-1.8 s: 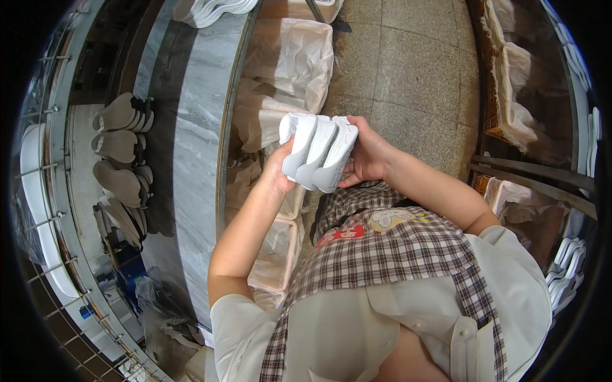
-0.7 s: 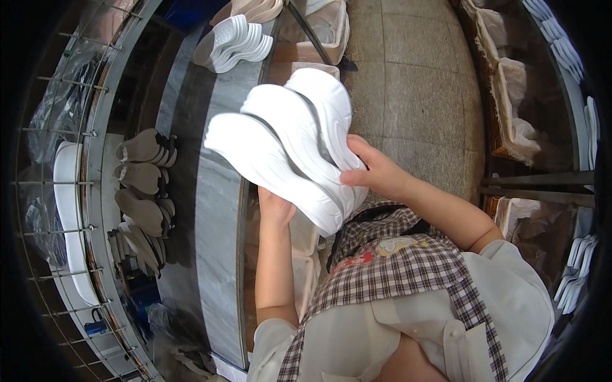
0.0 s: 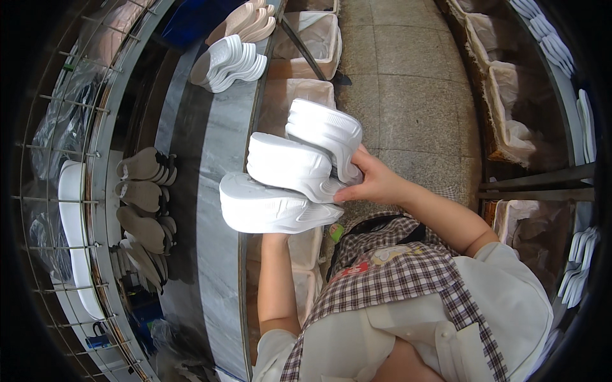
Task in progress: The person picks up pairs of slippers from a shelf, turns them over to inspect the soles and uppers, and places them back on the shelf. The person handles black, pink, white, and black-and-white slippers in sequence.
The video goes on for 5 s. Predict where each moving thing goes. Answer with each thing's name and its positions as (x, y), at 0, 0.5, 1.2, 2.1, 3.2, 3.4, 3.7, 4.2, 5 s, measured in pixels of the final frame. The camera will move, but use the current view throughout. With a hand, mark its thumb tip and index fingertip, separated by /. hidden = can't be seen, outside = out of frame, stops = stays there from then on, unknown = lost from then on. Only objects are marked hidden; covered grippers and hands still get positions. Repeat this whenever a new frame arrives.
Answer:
stack of white and grey soles: (292, 172) (294, 179) (257, 207) (246, 207) (215, 99) (213, 85) stops
stack of black-and-white soles: (143, 165) (143, 165) (143, 165) (143, 165) (143, 165) (143, 165) (143, 163) (152, 162) (264, 181)
left hand: (284, 188)/(279, 170) (280, 186)/(293, 171) (257, 212)/(277, 182) (245, 193)/(266, 164) (204, 106)/(219, 102) (203, 101)/(221, 105) (161, 166)/(166, 173) (177, 168)/(177, 168) (289, 230)/(250, 205)
right hand: (338, 200)/(328, 153) (362, 165)/(330, 160) (392, 132)/(350, 135) (377, 153)/(339, 157) (359, 155)/(347, 159) (361, 175)/(353, 181) (353, 179)/(348, 185) (336, 184)/(334, 186) (295, 172)/(282, 174)

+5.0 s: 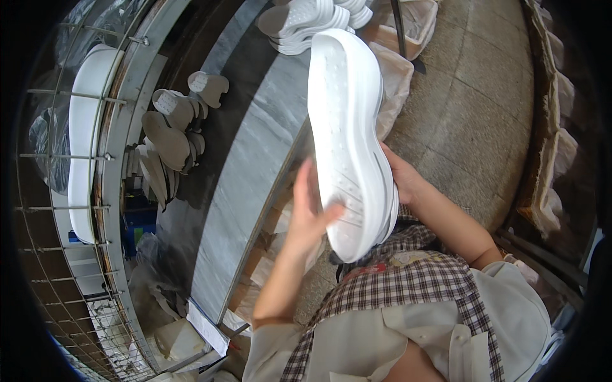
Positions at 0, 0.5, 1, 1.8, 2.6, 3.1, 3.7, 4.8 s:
stack of black-and-white soles: (349, 143) (399, 163) (404, 179) (401, 185) (421, 170) (438, 160) (417, 119) (409, 134)
left hand: (345, 203)/(309, 158) (378, 134)/(381, 126) (391, 152)/(406, 153) (389, 161)/(401, 167) (396, 142)/(380, 136) (413, 122)/(398, 118) (372, 132)/(389, 131) (364, 152)/(376, 144)
right hand: (373, 144)/(352, 138) (425, 155)/(396, 160) (429, 175)/(402, 186) (428, 179)/(404, 190) (438, 165)/(409, 172) (452, 154)/(421, 159) (428, 174)/(447, 126) (426, 174)/(452, 119)

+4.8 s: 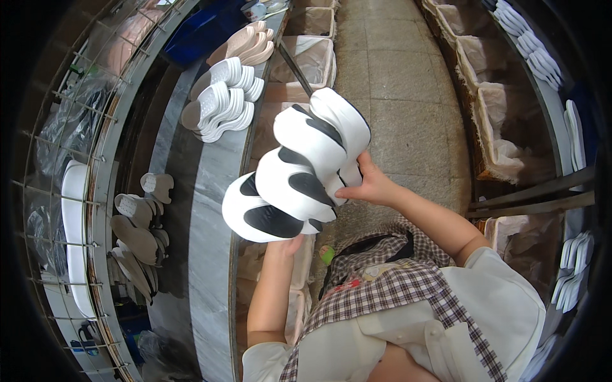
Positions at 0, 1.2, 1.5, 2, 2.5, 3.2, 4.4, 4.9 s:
stack of black-and-white soles: (296, 172) (342, 173) (347, 168) (350, 173) (333, 200) (291, 214) (289, 213) (230, 230)
left hand: (286, 201)/(296, 190) (310, 196)/(292, 175) (311, 194)/(292, 173) (310, 194)/(292, 173) (294, 199)/(306, 186) (263, 205)/(279, 193) (256, 206)/(277, 188) (229, 199)/(254, 176)
right hand: (338, 196)/(344, 141) (349, 181)/(342, 154) (349, 178)/(343, 153) (354, 182)/(346, 161) (340, 164)/(327, 148) (332, 205)/(316, 179) (360, 199)/(330, 177) (365, 189)/(329, 186)

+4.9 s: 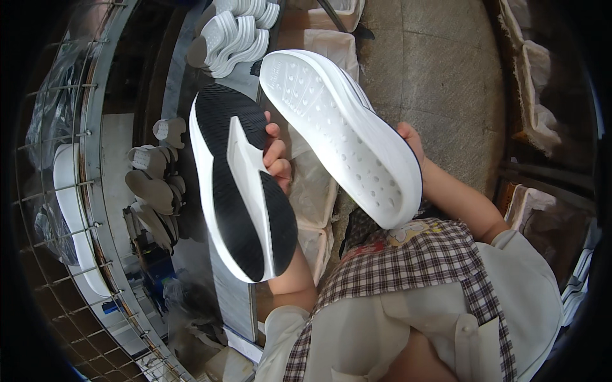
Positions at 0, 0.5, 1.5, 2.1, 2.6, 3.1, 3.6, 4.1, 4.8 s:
stack of black-and-white soles: (241, 181) (328, 137) (326, 82) (267, 121) (233, 121) (205, 119) (192, 133) (224, 93) (243, 82)
pair of black-and-white soles: hidden hidden hidden hidden hidden hidden (216, 95) (276, 17) (335, 9)
left hand: (238, 144)/(268, 115) (260, 104)/(274, 83) (277, 75)/(284, 52) (235, 123)/(232, 107) (215, 130)/(209, 121) (199, 126)/(184, 127) (189, 148)/(188, 135) (217, 122)/(213, 97) (228, 115)/(223, 83)
right hand: (403, 133)/(361, 126) (396, 128)/(359, 121) (383, 71)/(332, 82) (310, 109)/(285, 101) (260, 100)/(249, 105) (293, 66)/(291, 65) (210, 88)/(216, 78) (343, 35)/(338, 10) (431, 46)/(411, 8)

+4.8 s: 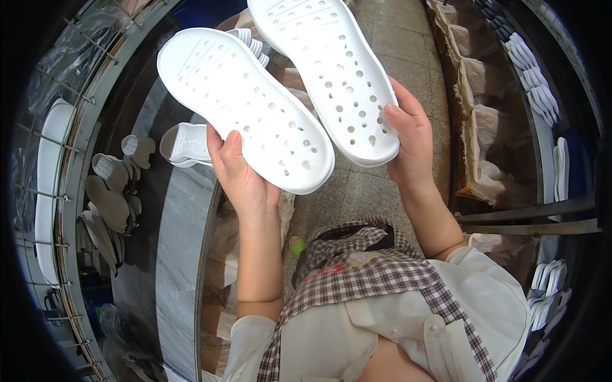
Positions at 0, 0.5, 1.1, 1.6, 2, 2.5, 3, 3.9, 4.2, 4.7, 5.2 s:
stack of black-and-white soles: (247, 110) (238, 119) (222, 127) (225, 130) (220, 139) (191, 184) (175, 220) (198, 182) (202, 179) (202, 180) (194, 197)
pair of black-and-white soles: (330, 72) (312, 78) (288, 86) (288, 88) (279, 94) (243, 106) (201, 129) (224, 133) stops
left hand: (233, 130)/(226, 107) (220, 138)/(218, 114) (207, 148)/(219, 120) (204, 157)/(217, 126) (195, 166)/(205, 137) (166, 210)/(174, 188) (155, 235)/(160, 216) (174, 208)/(186, 182) (177, 206)/(190, 179) (176, 203)/(182, 185) (162, 211)/(170, 196)
right hand: (389, 105)/(380, 78) (373, 106)/(365, 80) (343, 161)/(346, 83) (339, 181)/(340, 87) (327, 166)/(325, 90) (262, 111)/(255, 96) (198, 117)/(203, 114) (227, 242)/(195, 187) (235, 244)/(202, 186) (235, 235)/(211, 174) (205, 196)/(205, 176)

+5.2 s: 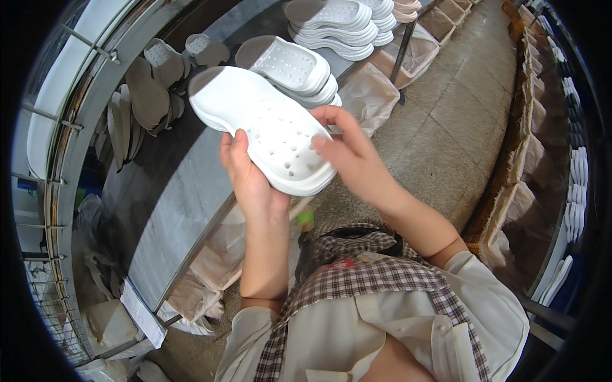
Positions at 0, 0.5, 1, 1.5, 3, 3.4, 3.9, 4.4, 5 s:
stack of black-and-white soles: (263, 129) (268, 139) (233, 77) (276, 60) (273, 43) stops
single black-and-white sole: (208, 51) (208, 51) (208, 51) (208, 51) (182, 52) (166, 61) (172, 62) (251, 160) (393, 232)
stack of black-and-white soles: (166, 61) (166, 61) (166, 61) (166, 61) (166, 61) (176, 62) (178, 69) (263, 149) (364, 153)
left hand: (235, 132)/(246, 117) (230, 139)/(259, 118) (204, 89)/(219, 74) (251, 68)/(264, 64) (181, 90)/(183, 87) (168, 87)/(167, 94) (181, 88)/(186, 90) (265, 239)/(242, 222) (324, 234)/(325, 216)
right hand: (311, 142)/(313, 119) (311, 121)/(300, 120) (330, 176)/(328, 173) (342, 165)/(352, 141) (318, 147)/(326, 130) (315, 185)/(318, 176) (318, 181)/(319, 170) (280, 165)/(266, 164) (373, 201)/(369, 163)

